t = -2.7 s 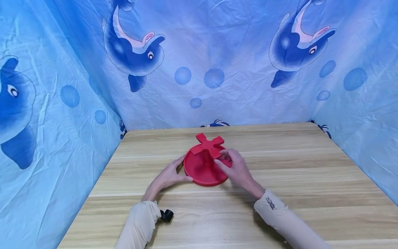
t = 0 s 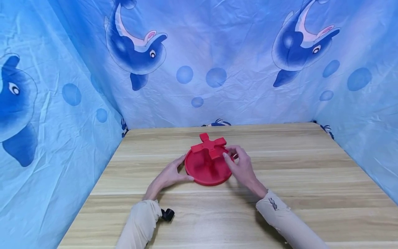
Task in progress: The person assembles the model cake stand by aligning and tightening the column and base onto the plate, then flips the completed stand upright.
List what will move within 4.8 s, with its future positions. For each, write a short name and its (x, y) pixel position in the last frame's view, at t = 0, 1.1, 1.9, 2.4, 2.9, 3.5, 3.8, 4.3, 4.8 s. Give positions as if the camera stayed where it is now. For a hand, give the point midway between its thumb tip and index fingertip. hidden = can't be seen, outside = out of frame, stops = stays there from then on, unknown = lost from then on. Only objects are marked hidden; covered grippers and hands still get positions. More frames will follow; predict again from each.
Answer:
right hand: (221, 153) (220, 144) (219, 152) (221, 153) (223, 146) (221, 145) (222, 145) (221, 148) (220, 152)

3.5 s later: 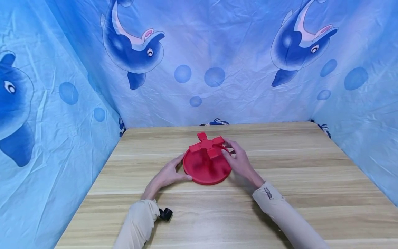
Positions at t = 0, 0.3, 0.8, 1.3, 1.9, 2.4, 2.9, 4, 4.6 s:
red cross-shaped base with column: (207, 145) (207, 144) (208, 144) (208, 145) (208, 144) (207, 144) (207, 144) (208, 144) (208, 132)
right hand: (219, 145) (221, 145) (219, 148) (219, 152) (218, 152) (218, 152) (230, 151) (224, 165) (227, 156)

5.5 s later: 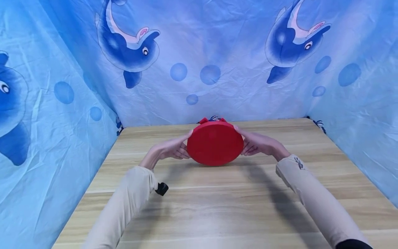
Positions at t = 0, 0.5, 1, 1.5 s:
red round cake stand plate: (215, 144) (218, 149) stops

